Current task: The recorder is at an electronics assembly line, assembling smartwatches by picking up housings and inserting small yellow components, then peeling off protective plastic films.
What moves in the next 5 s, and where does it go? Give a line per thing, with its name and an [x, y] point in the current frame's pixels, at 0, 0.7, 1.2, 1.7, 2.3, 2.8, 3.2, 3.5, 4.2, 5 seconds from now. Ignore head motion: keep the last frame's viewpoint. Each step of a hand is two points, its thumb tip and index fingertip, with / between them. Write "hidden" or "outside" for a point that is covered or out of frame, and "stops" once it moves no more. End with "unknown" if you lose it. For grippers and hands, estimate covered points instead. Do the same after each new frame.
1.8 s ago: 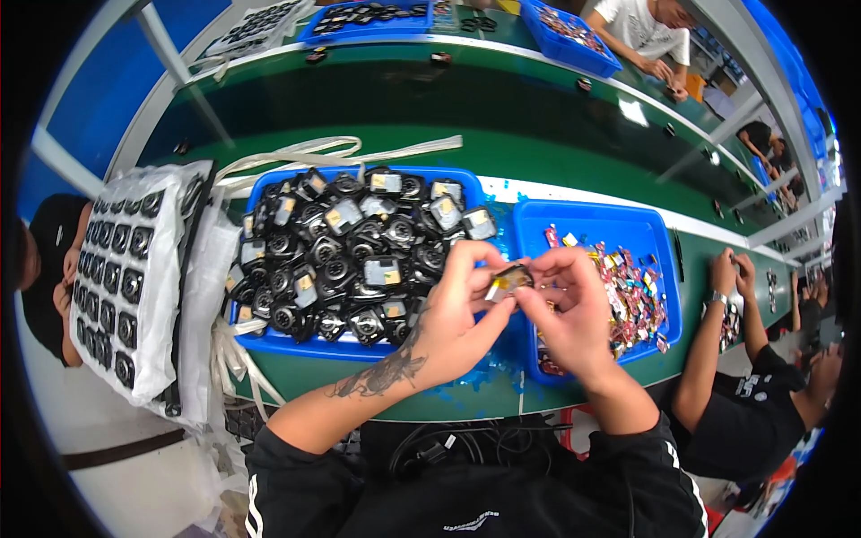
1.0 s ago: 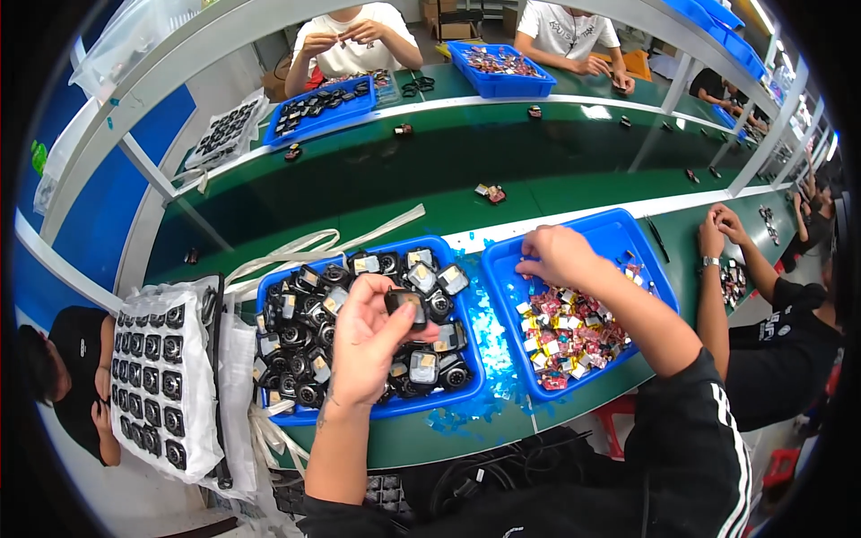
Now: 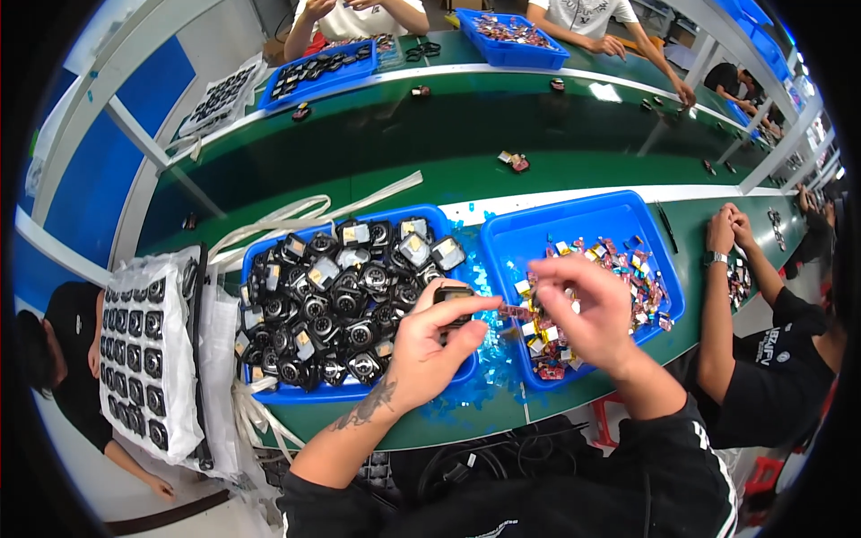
black smartwatch housing: [453, 303] [462, 298] [452, 300] [457, 303] [431, 293] [468, 289] [451, 269] [482, 289] [485, 294] [478, 302]
small circuit board with yellow battery: [517, 311] [510, 330] [506, 325] [507, 333] [477, 303] [481, 303] [508, 313] [491, 339] [503, 313] [498, 317]
left hand: [483, 329]/[491, 299] [504, 345]/[501, 329] [493, 336]/[492, 322] [496, 341]/[493, 328] [482, 315]/[477, 307] [471, 313]/[453, 248] [451, 294]/[441, 242] [479, 319]/[476, 268] [480, 323]/[478, 274] [475, 321]/[491, 300]
right hand: [540, 288]/[532, 263] [518, 329]/[512, 309] [507, 316]/[507, 324] [508, 325]/[512, 334] [505, 300]/[501, 289] [493, 307]/[484, 290] [525, 315]/[524, 301] [491, 307]/[494, 298] [490, 305]/[509, 302] [509, 309]/[508, 295]

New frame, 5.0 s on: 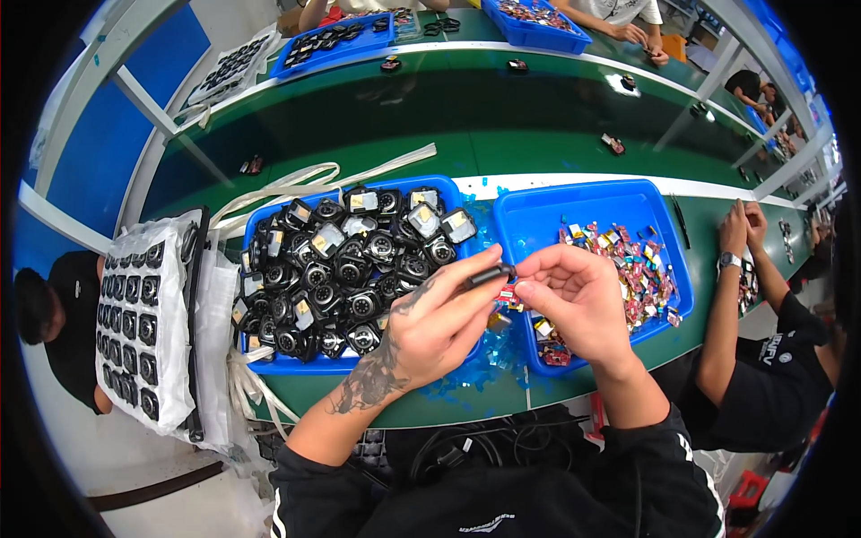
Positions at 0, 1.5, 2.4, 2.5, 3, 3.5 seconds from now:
black smartwatch housing: [487, 277] [484, 274] [523, 139] stops
small circuit board with yellow battery: [507, 295] [481, 280] [512, 134] stops
black smartwatch housing: hidden hidden hidden hidden [352, 194] [448, 271]
left hand: [482, 298]/[501, 276] [491, 298]/[453, 226] [473, 318]/[488, 308] [457, 307]/[465, 289] [369, 275]/[339, 240] [468, 271]/[468, 254]
right hand: [519, 288]/[518, 273] [498, 281]/[512, 241] [374, 201]/[371, 193] [367, 206]/[358, 195] [388, 234]/[382, 207] [566, 219]/[573, 206]

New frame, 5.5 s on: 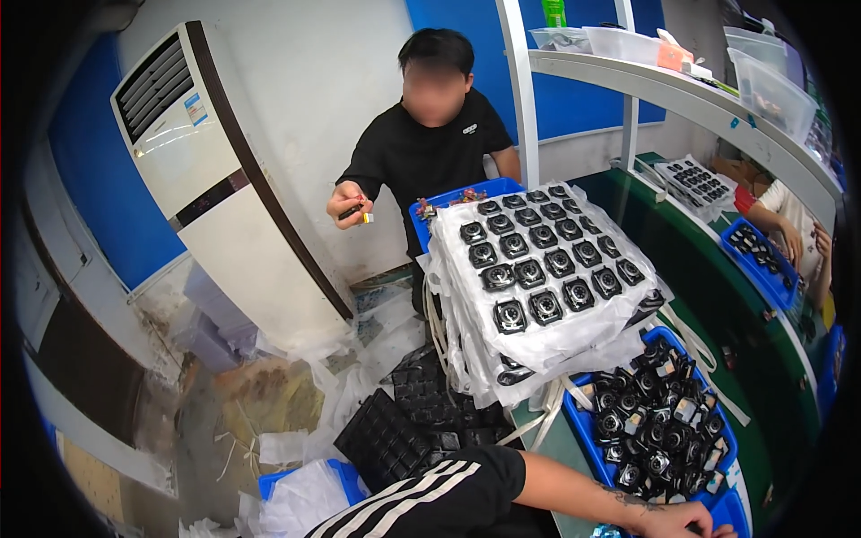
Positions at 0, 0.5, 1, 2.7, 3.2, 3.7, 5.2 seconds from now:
black smartwatch housing: [697, 529] [713, 507] [712, 507] [714, 510] [709, 519] [704, 529] [691, 522]
left hand: outside [716, 506]/[724, 502] [717, 508]/[722, 507] [719, 516]/[723, 510] [716, 514]/[723, 504] [701, 532]/[717, 520] [685, 525]/[711, 497]

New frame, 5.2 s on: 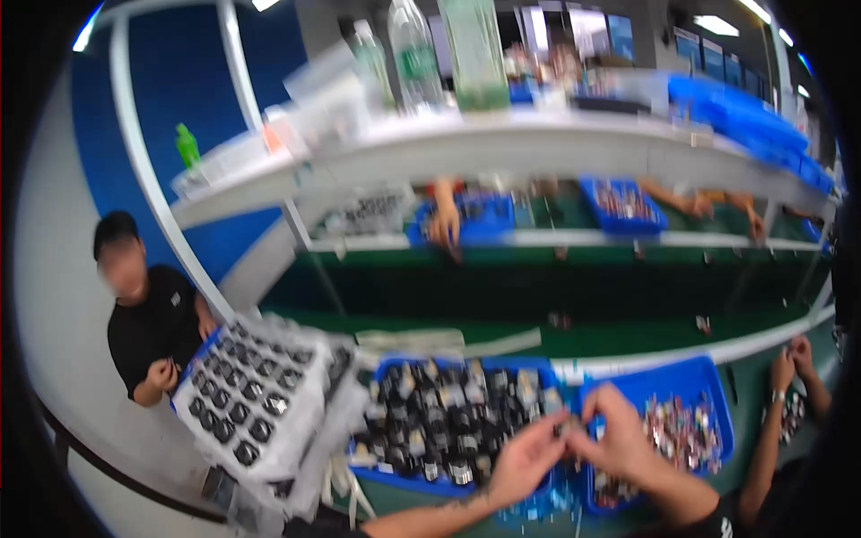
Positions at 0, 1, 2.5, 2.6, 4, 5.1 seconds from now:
black smartwatch housing: [564, 429] [555, 420] [631, 313] [631, 313] [648, 324] [648, 324]
small circuit board with yellow battery: [572, 433] [558, 435] [626, 313] [626, 313] [644, 317] [644, 317]
clear plastic container: [336, 105] [336, 105] [336, 105] [336, 105] [253, 139] [166, 359]
left hand: [557, 439]/[553, 404] [555, 441]/[564, 432] unknown
right hand: [568, 429]/[585, 413] [576, 433]/[576, 426] [633, 318]/[639, 309] [628, 310]/[635, 301] [671, 440]/[674, 433] [652, 396]/[651, 391]

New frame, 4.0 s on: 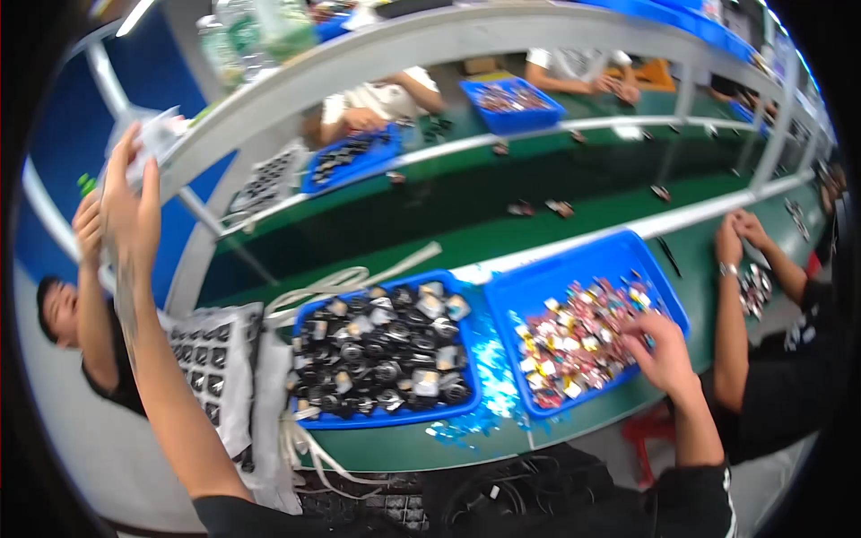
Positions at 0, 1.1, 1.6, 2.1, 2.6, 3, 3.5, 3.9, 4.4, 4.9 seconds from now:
black smartwatch housing: hidden [516, 319] [472, 313] [493, 328] [526, 318] [508, 330] [499, 337] [454, 318] [537, 338] [493, 326]
clear plastic container: [145, 145] [138, 373] hidden hidden hidden hidden hidden hidden hidden hidden
left hand: [150, 165]/[141, 133] [508, 305]/[506, 292] [491, 320]/[480, 289] [474, 310]/[491, 301] [534, 331]/[535, 292] [499, 348]/[509, 298] [488, 352]/[501, 314] [471, 322]/[466, 303] [546, 345]/[536, 342] [512, 336]/[517, 337]
right hand: [626, 341]/[628, 333] [595, 294]/[593, 290] [540, 317]/[545, 309] [535, 337]/[527, 321] [546, 341]/[537, 328] [533, 344]/[511, 326] [551, 322]/[545, 298] [538, 337]/[544, 329] [561, 325]/[567, 323] [528, 347]/[531, 344]

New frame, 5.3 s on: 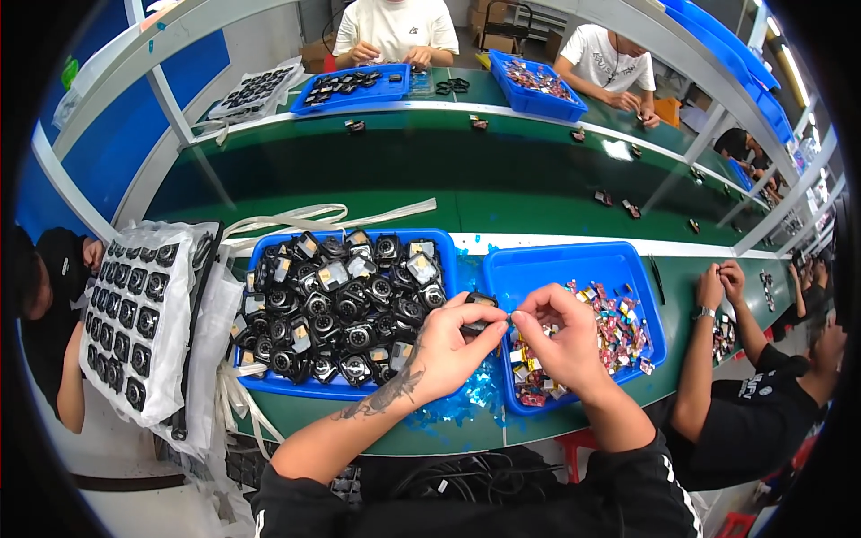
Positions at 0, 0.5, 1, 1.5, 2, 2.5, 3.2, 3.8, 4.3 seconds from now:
black smartwatch housing: [479, 308] [479, 307] [466, 302] [473, 288] [496, 291] [497, 296] [489, 294] [493, 314] [500, 307]
small circuit board with yellow battery: [511, 323] [510, 323] [496, 312] [511, 325] [505, 331] [506, 332] [506, 329] [497, 305] [507, 299]
left hand: [502, 327]/[503, 320] [500, 330]/[498, 318] [496, 317]/[498, 312] [471, 302]/[462, 255] [490, 317]/[494, 275] [491, 321]/[495, 280] [483, 318]/[505, 299] [499, 331]/[503, 322] [501, 329]/[508, 287]
right hand: [516, 319]/[522, 311] [513, 320]/[520, 311] [521, 310]/[514, 299] [516, 317]/[508, 304] [504, 309]/[506, 300] [504, 310]/[508, 301] [521, 321]/[520, 303] [516, 326]/[520, 318] [515, 316]/[532, 302]

